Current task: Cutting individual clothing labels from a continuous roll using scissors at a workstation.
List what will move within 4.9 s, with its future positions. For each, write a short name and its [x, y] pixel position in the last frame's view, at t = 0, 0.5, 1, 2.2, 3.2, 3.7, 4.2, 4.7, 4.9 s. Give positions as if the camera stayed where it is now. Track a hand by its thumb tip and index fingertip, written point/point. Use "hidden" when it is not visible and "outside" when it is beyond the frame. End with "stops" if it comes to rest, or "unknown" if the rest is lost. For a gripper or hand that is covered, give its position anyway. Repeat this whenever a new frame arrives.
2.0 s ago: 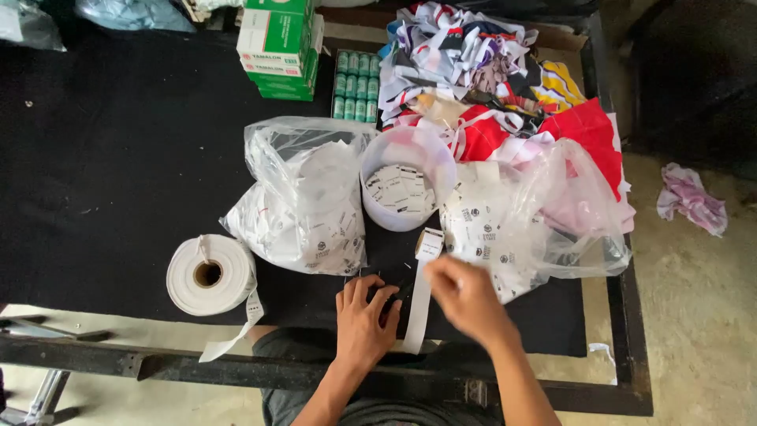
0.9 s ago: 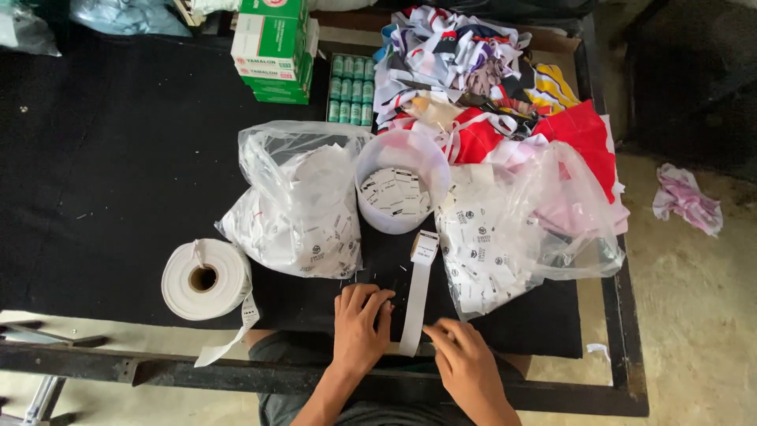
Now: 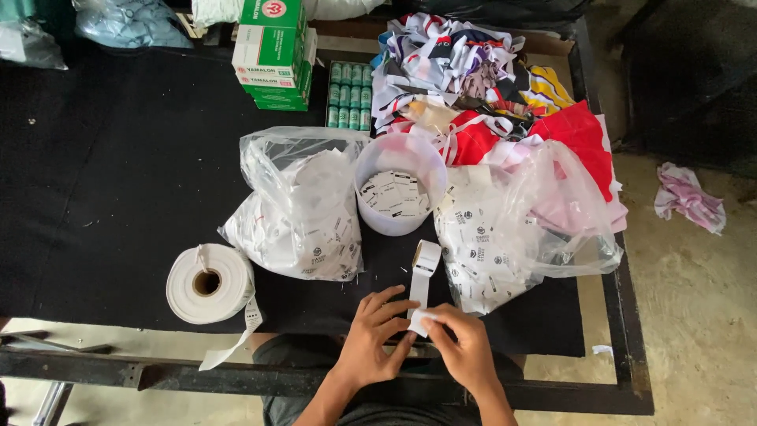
left hand: [417, 333]/[415, 331] [407, 319]/[405, 312] stops
right hand: [424, 320]/[417, 320] [426, 312]/[441, 278] [419, 320]/[414, 307] [416, 321]/[411, 304] [419, 318]/[412, 309] stops

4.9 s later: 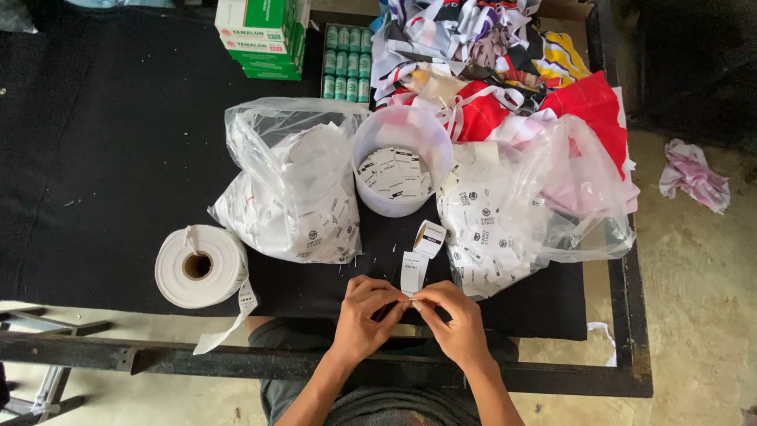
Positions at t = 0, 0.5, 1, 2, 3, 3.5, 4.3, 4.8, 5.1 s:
left hand: [407, 305]/[407, 299] [409, 304]/[406, 299] [408, 309]/[405, 308] [401, 318]/[403, 320] [401, 317]/[403, 317] [401, 313]/[403, 313] [407, 311]/[409, 309] [403, 304]/[406, 301] [402, 304]/[409, 298]
right hand: [416, 303]/[413, 297] [418, 305]/[417, 304] [414, 313]/[414, 314] [407, 325]/[410, 327] [408, 323]/[415, 328] [412, 320]/[418, 327] [410, 318]/[411, 320] [416, 313]/[420, 314] [417, 306]/[417, 303]

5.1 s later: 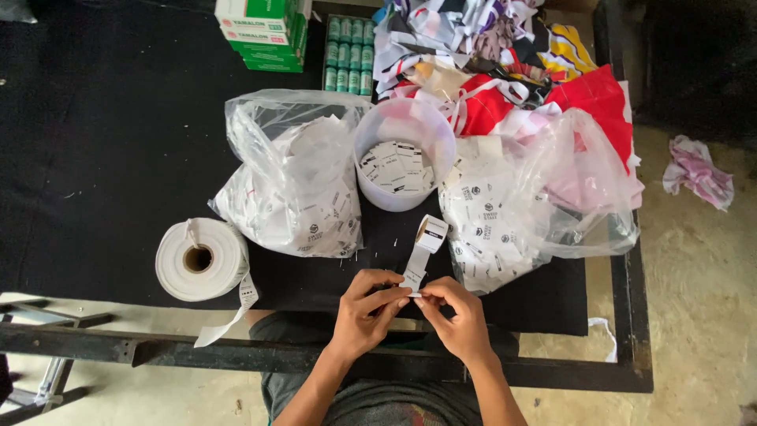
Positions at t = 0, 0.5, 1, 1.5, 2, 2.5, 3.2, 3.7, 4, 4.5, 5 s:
small black scissors: hidden hidden hidden hidden hidden [385, 269] [365, 260] [385, 287] [388, 287] [393, 293] [396, 292]
left hand: [404, 298]/[410, 293] [410, 304]/[404, 286] [407, 302]/[405, 284] [398, 306]/[411, 290] [395, 304]/[406, 273] [385, 289]/[378, 261] [365, 283]/[375, 260] [391, 298]/[389, 274] [387, 298]/[394, 279] [391, 300]/[397, 290] [392, 302]/[397, 292]
right hand: [419, 301]/[418, 297] [424, 298]/[420, 292] [416, 303]/[412, 290] [416, 305]/[426, 289] [415, 304]/[407, 288] [418, 305]/[413, 279] [420, 303]/[414, 280] [420, 300]/[418, 270] [420, 300]/[418, 271] [423, 297]/[415, 278] [422, 297]/[417, 287]

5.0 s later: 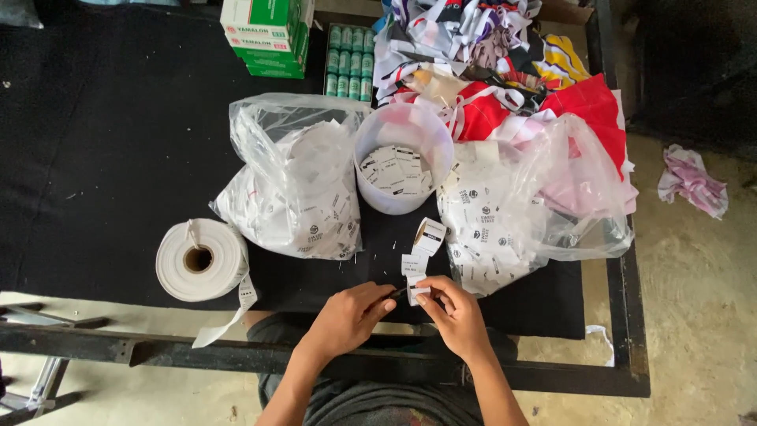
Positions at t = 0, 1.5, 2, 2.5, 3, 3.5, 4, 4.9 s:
left hand: [391, 304]/[396, 294] [400, 305]/[394, 313] [399, 305]/[401, 306] [399, 303]/[398, 308] [398, 303]/[402, 303] [398, 303]/[404, 299] [398, 303]/[397, 307] [399, 303]/[399, 307]

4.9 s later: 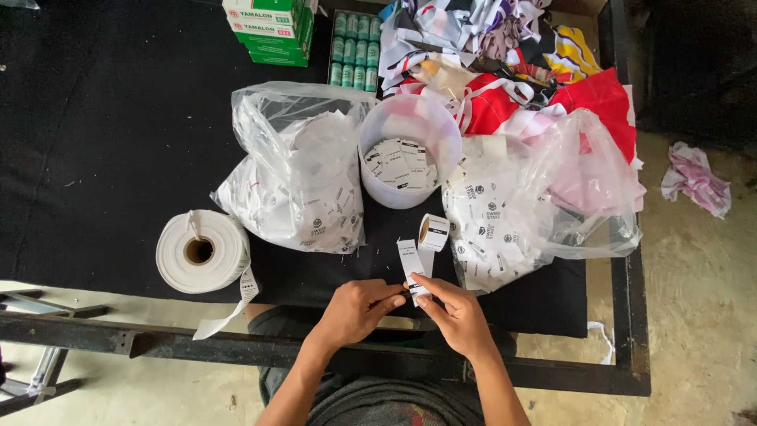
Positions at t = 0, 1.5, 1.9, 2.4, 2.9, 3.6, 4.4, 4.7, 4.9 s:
small black scissors: [403, 292] [402, 285] [411, 293] [414, 284] [445, 292] [449, 297] [438, 298] stops
left hand: [402, 299]/[402, 302] [391, 292]/[405, 304] [405, 288]/[431, 275] [405, 277]/[430, 281] [417, 279]/[416, 273] [427, 297]/[431, 280] [429, 302]/[433, 290] stops
right hand: [419, 302]/[414, 275] [423, 296]/[416, 278] [421, 297]/[423, 265] [405, 312]/[413, 305] [447, 305]/[439, 289] [436, 304]/[438, 294] [439, 303]/[432, 298] [437, 304]/[431, 298] [435, 305]/[430, 307]

